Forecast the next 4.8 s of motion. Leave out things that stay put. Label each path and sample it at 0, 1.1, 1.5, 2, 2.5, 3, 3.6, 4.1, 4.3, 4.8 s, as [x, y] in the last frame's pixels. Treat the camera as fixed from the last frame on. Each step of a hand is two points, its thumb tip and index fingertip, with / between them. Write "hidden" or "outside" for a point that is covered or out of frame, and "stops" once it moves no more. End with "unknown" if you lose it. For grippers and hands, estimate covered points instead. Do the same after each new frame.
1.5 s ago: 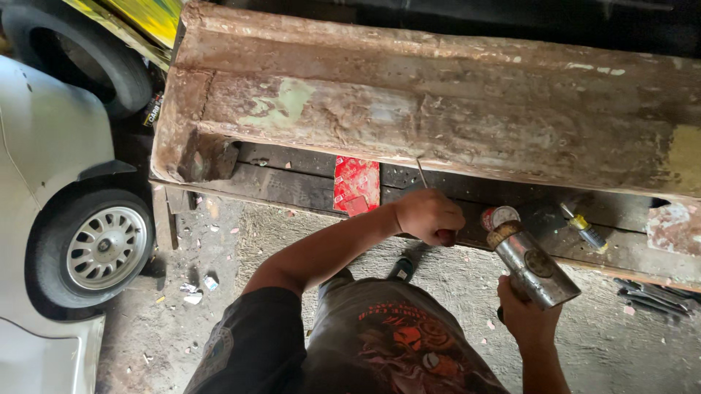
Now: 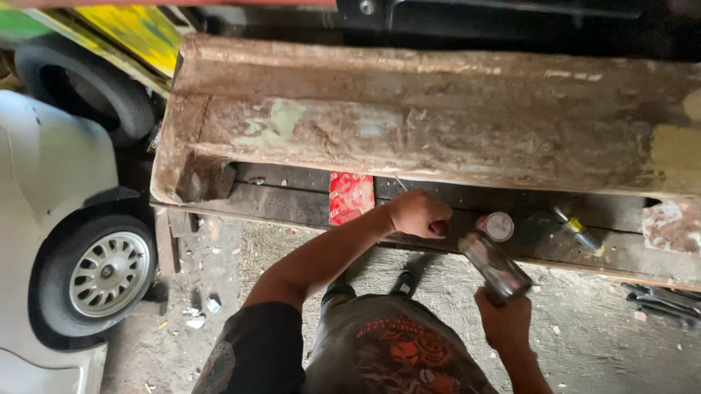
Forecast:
steel-headed mallet with black grip: [496, 271] [491, 253] [541, 273] [533, 269] [533, 267] [479, 264] [516, 268] [475, 255] [517, 266] [524, 267]
long screwdriver with dark red handle: [417, 204] [424, 202] [408, 206] [399, 204] [402, 206] [401, 205] [411, 205] [412, 198] [416, 203] [416, 205]
left hand: [443, 231]/[439, 217] [447, 225]/[446, 216] [431, 230]/[430, 226] [423, 234]/[419, 229] [429, 237]/[424, 228] [425, 218]/[423, 213] [436, 226]/[432, 224] [442, 226]/[437, 217] stops
right hand: [477, 283]/[492, 275] [482, 275]/[490, 276] [508, 284]/[516, 281] [500, 282]/[506, 282] [500, 282]/[506, 279] [473, 287]/[480, 270] [492, 285]/[505, 277] [478, 280]/[487, 271] [488, 288]/[501, 279] [498, 286]/[510, 281]

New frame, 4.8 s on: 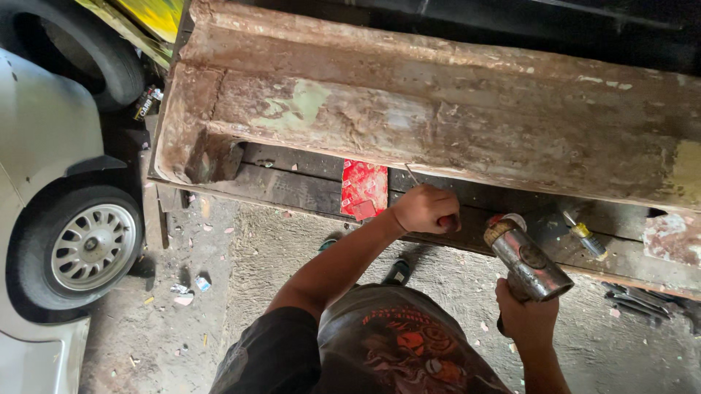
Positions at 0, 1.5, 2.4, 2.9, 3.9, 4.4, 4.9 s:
steel-headed mallet with black grip: [526, 264] [533, 266] [517, 265] [502, 258] [499, 255] [521, 259] [536, 258]
left hand: [450, 217]/[448, 216] [454, 239]/[456, 230] [451, 236]/[448, 227] [447, 219]/[443, 211] [458, 228]/[457, 219] [458, 227]/[454, 217] [451, 213]/[443, 206]
right hand: [499, 281]/[511, 276] [506, 284]/[518, 280] [495, 284]/[499, 289] [477, 273]/[482, 274] [479, 275]/[485, 279] [491, 273]/[496, 277] [502, 272]/[510, 271]

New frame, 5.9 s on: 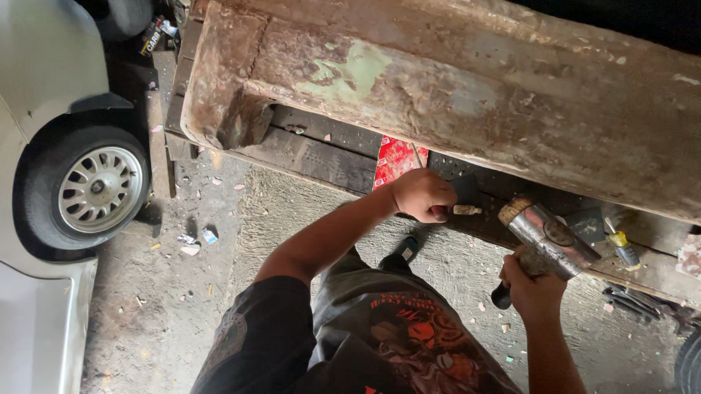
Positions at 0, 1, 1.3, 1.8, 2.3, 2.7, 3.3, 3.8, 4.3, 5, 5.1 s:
steel-headed mallet with black grip: [545, 245] [530, 236] [526, 248] [510, 230] [533, 240] [516, 234] [511, 249] [499, 230] [543, 252] [579, 234] [579, 231]
long screwdriver with dark red handle: [427, 181] [433, 171] [436, 175] [430, 169] [432, 175] [422, 175] [427, 172] [423, 167] [440, 176] [431, 176] [430, 176]
left hand: [445, 212]/[439, 203] [457, 194]/[452, 188] [461, 200]/[456, 192] [453, 191]/[446, 183] [459, 207]/[449, 199] [450, 208]/[441, 201] [457, 211]/[454, 201] [457, 197]/[453, 187] [464, 200]/[459, 194] [464, 208]/[451, 198] [462, 209]/[445, 201]
right hand: [507, 257]/[512, 257] [506, 254]/[516, 247] [502, 261]/[511, 253] [487, 250]/[488, 263] [512, 259]/[515, 270] [498, 255]/[501, 264] [486, 262]/[488, 267] [465, 244]/[469, 244] [506, 266]/[511, 267] [539, 256]/[543, 256] [536, 255]/[541, 253]

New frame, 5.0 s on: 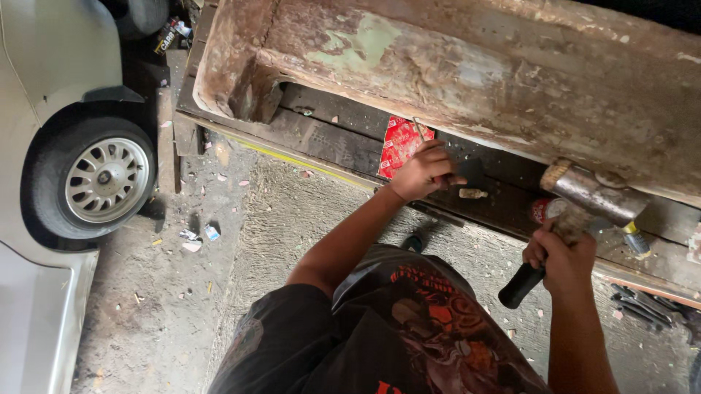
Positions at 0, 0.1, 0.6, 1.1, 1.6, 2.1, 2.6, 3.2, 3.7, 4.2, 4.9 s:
steel-headed mallet with black grip: [578, 207] [578, 204] [572, 200] [486, 226] [499, 219] [501, 223] [473, 214] [497, 226] [474, 211] [499, 229] [474, 210]
left hand: [462, 184]/[450, 173] [460, 185]/[443, 177] [448, 171]/[430, 171] [443, 176]/[435, 175] [452, 177]/[444, 175] [452, 183]/[443, 181] [451, 177]/[453, 175] [450, 176]/[441, 172] [446, 166]/[446, 165] [454, 178]/[441, 178] [455, 174]/[448, 172]
right hand: [538, 232]/[543, 231] [535, 230]/[541, 227] [530, 226]/[535, 227] [474, 241]/[484, 218] [489, 245]/[495, 245] [490, 247]/[495, 248] [468, 247]/[485, 229] [484, 249]/[491, 249] [467, 238]/[484, 218] [486, 250]/[495, 245] [471, 238]/[484, 228]

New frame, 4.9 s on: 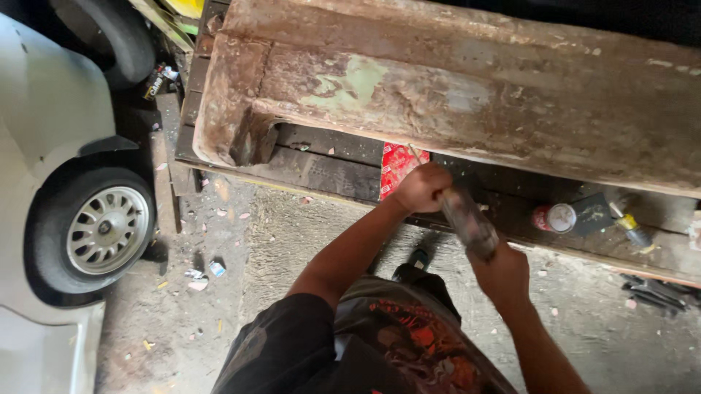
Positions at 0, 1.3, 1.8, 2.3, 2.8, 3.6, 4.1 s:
steel-headed mallet with black grip: [470, 222] [494, 222] [450, 189] [443, 179] [447, 177] [435, 171] [434, 158]
long screwdriver with dark red handle: [425, 172] [347, 185] [327, 190] [320, 199] [325, 194] [326, 168] [298, 160]
left hand: [447, 189]/[440, 188] [359, 179]/[361, 169] [343, 183]/[335, 180] [329, 195]/[326, 184] [337, 189]/[333, 190] [348, 171]/[330, 169] [338, 162]/[319, 170]
right hand: [471, 249]/[483, 238] [478, 247]/[485, 254] [444, 214]/[451, 204] [439, 207]/[446, 205] [438, 206]/[446, 205] [421, 199]/[428, 203] [425, 186]/[433, 191]

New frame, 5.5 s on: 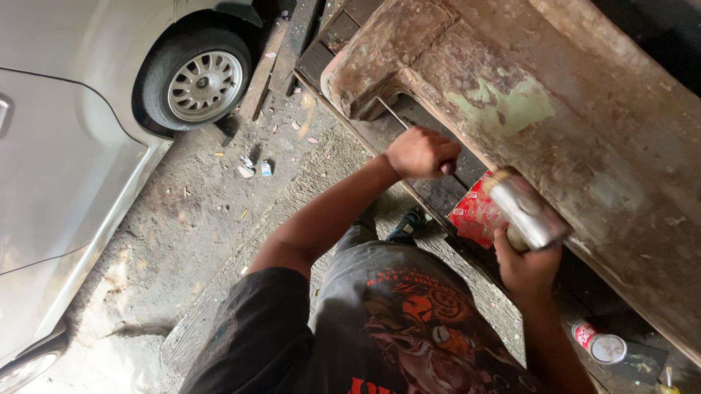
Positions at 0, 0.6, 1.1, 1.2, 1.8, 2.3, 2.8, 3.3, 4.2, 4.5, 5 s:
steel-headed mallet with black grip: [526, 214] [516, 198] [532, 194] [535, 197] [562, 208] [521, 215] [508, 220] [503, 206] [496, 192] [508, 196] [500, 196]
right hand: [498, 234]/[508, 229] [485, 214]/[493, 215] [497, 211]/[504, 216] [500, 215]/[509, 215] [515, 221]/[528, 219] [492, 221]/[509, 207] [470, 218]/[481, 211] [467, 210]/[482, 203] [470, 212]/[477, 210] [479, 214]/[486, 214] [473, 216]/[478, 214]

